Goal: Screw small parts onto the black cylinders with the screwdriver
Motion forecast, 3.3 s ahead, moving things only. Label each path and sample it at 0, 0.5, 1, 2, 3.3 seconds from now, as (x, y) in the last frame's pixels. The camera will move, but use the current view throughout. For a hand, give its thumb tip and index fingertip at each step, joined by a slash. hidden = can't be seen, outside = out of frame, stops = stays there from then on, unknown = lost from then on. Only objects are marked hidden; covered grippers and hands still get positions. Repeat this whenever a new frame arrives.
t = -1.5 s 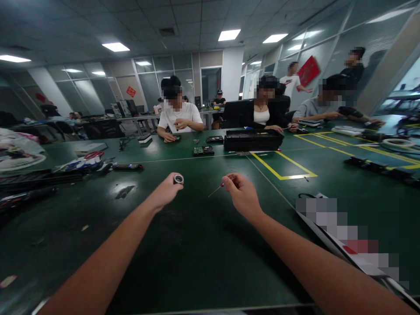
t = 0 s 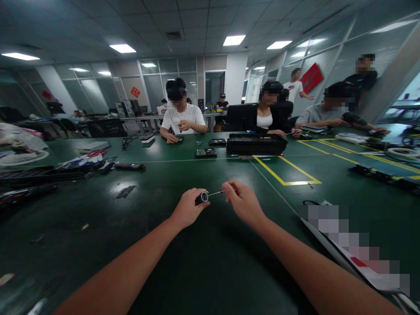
small red-handled screwdriver: (221, 192) (221, 194) (221, 193) (222, 191) (229, 185)
black cylinder with silver rim: (202, 199) (202, 199) (201, 199) (205, 202) (214, 212)
left hand: (208, 203)/(209, 195) (208, 204)/(209, 195) (208, 203)/(208, 194) (210, 207)/(212, 196) (220, 220)/(218, 210)
right hand: (225, 186)/(222, 190) (226, 184)/(221, 186) (225, 186)/(223, 183) (227, 182)/(224, 187) (235, 179)/(231, 182)

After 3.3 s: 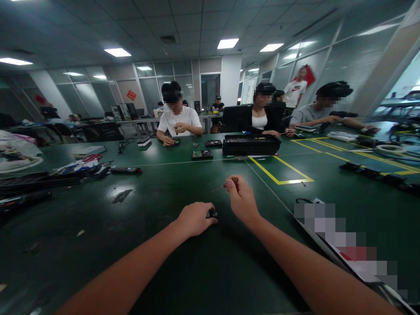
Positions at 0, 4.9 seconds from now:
left hand: (216, 221)/(214, 212) (110, 193)/(117, 190)

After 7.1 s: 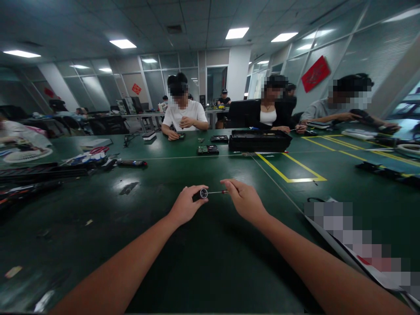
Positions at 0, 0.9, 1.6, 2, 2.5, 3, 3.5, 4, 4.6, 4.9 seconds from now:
right hand: (226, 183)/(220, 183) (223, 186)/(218, 185) (228, 181)/(226, 183) (231, 177)/(229, 182) (228, 181)/(226, 185) stops

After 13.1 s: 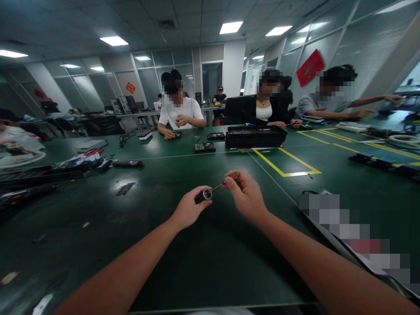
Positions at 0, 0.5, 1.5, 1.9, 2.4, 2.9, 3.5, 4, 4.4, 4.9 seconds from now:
left hand: (210, 202)/(212, 189) (209, 199)/(209, 186) (205, 210)/(211, 195) (216, 210)/(211, 193) (210, 201)/(210, 194) (206, 198)/(206, 192) (205, 198)/(205, 192) (206, 198)/(206, 192) (207, 201)/(207, 197) (208, 204)/(209, 198)
right hand: (226, 179)/(224, 178) (227, 178)/(225, 179) (230, 181)/(225, 177) (226, 180)/(221, 173) (226, 180)/(220, 171) (225, 181)/(221, 173) (226, 182)/(222, 177) (224, 177)/(223, 179) (229, 174)/(227, 178) (223, 181)/(221, 184)

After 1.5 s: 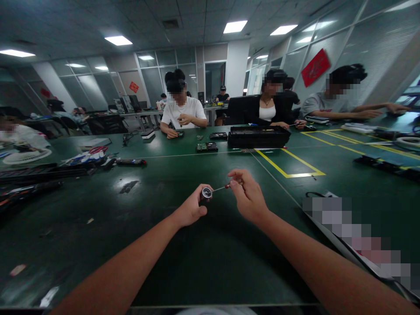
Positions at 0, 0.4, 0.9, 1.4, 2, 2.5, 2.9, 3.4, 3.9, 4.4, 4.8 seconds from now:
black cylinder with silver rim: (206, 195) (207, 196) (207, 195) (203, 191) (203, 192) (203, 193) (204, 194) (205, 197) (199, 189) (210, 202) (209, 202)
small round metal part: hidden hidden hidden hidden hidden hidden hidden (208, 197) (215, 204) stops
left hand: (208, 209)/(213, 194) (219, 210)/(213, 193) (212, 200)/(212, 194) (209, 197)/(209, 191) (207, 198)/(208, 192) (208, 198)/(208, 192) (210, 200)/(209, 196) (210, 204)/(211, 197) (204, 194)/(204, 185) (217, 207)/(216, 198) (215, 206)/(215, 201)
right hand: (233, 181)/(228, 177) (228, 180)/(224, 173) (229, 180)/(223, 170) (228, 181)/(224, 173) (229, 182)/(225, 177) (227, 177)/(225, 179) (232, 174)/(230, 178) (225, 181)/(223, 183) (233, 175)/(230, 178) stops

